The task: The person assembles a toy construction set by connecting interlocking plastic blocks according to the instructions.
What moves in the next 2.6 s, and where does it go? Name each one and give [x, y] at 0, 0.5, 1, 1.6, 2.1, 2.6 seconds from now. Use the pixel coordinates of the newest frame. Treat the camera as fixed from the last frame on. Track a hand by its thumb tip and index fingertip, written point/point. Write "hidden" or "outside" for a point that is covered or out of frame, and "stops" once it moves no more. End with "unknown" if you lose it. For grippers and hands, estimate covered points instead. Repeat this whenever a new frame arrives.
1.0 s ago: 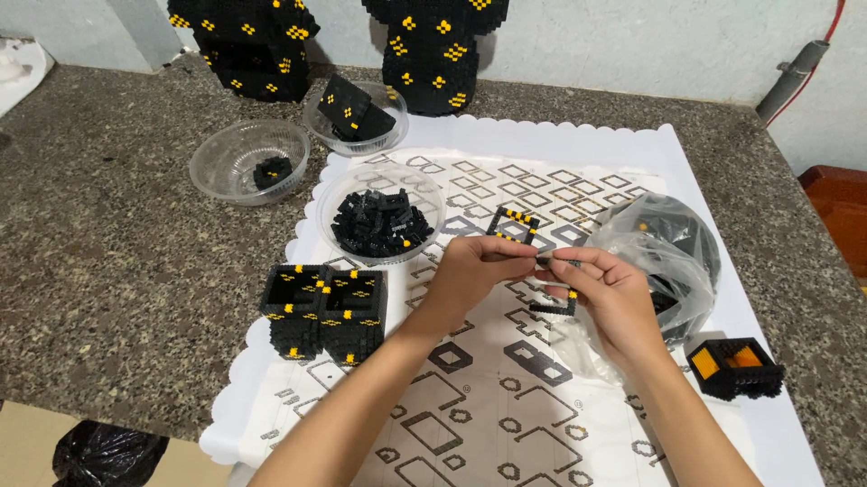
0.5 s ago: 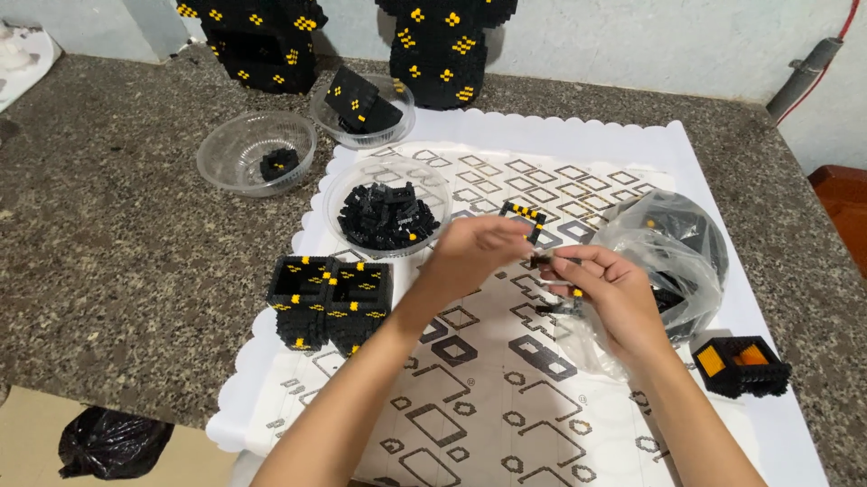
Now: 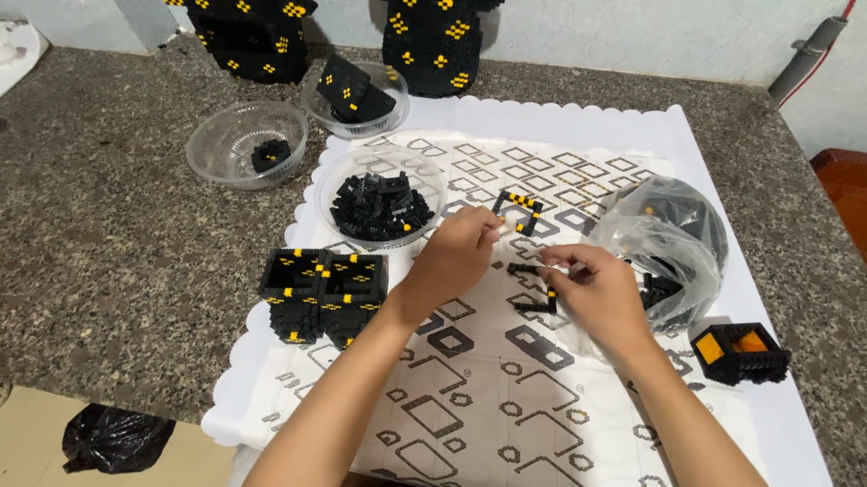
left hand: [498, 228]/[491, 232] [526, 247]/[524, 250] [521, 248]/[502, 259] [526, 241]/[512, 252] [528, 254]/[509, 257] [527, 241]/[509, 240]

